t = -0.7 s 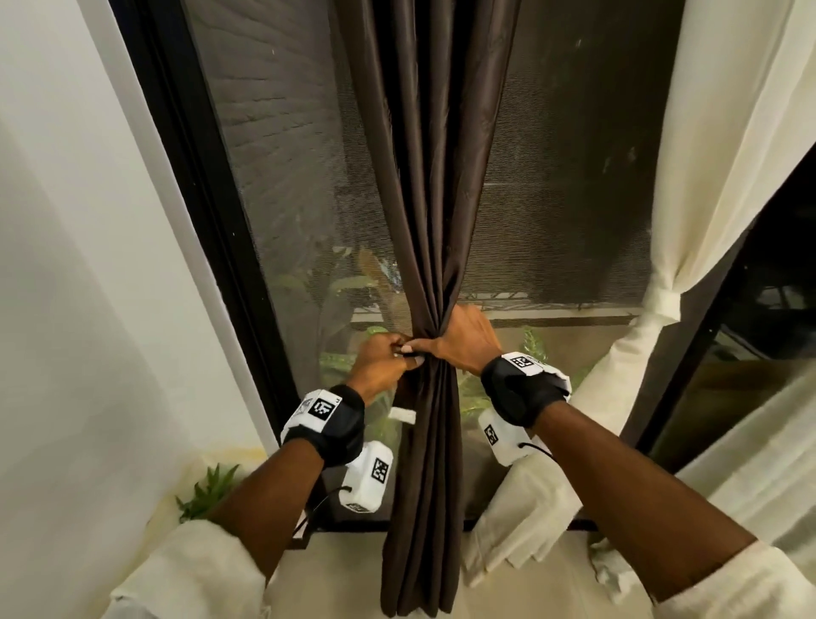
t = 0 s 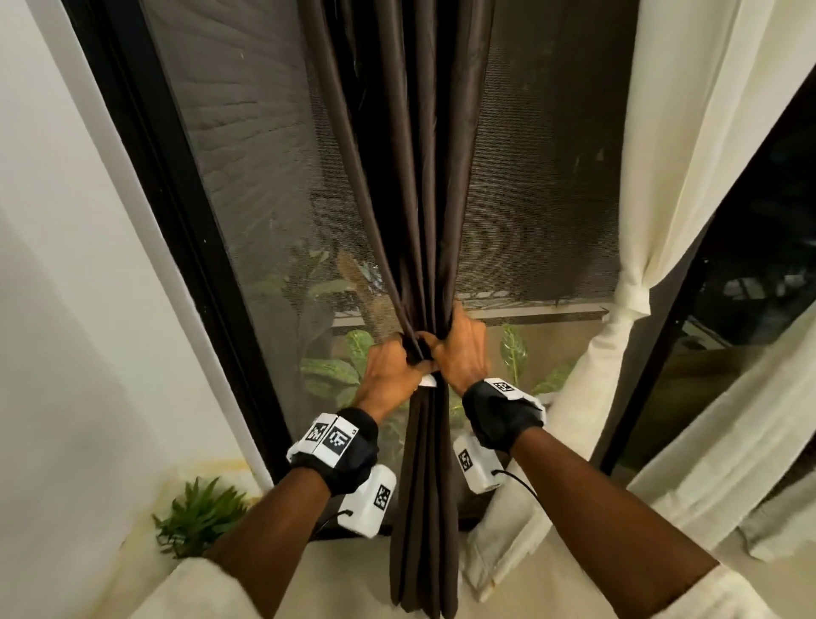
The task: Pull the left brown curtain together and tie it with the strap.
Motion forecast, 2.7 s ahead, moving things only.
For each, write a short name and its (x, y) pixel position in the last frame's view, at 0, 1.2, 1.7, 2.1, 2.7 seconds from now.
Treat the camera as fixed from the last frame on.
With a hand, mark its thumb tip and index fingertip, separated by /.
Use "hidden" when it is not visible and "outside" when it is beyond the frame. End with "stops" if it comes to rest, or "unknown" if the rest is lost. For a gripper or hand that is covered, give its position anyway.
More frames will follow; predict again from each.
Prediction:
brown curtain: (427, 306) (383, 299) (390, 298) (392, 303) (404, 305)
brown strap with white tab: (425, 375) (344, 359) (359, 361) (374, 360) (389, 360)
left hand: (429, 360)/(422, 350) (352, 362)/(341, 363) (362, 363)/(354, 349) (372, 369)/(359, 355) (385, 365)/(384, 350)
right hand: (419, 333)/(442, 314) (364, 358)/(373, 356) (364, 350)/(375, 346) (374, 353)/(381, 348) (396, 356)/(396, 349)

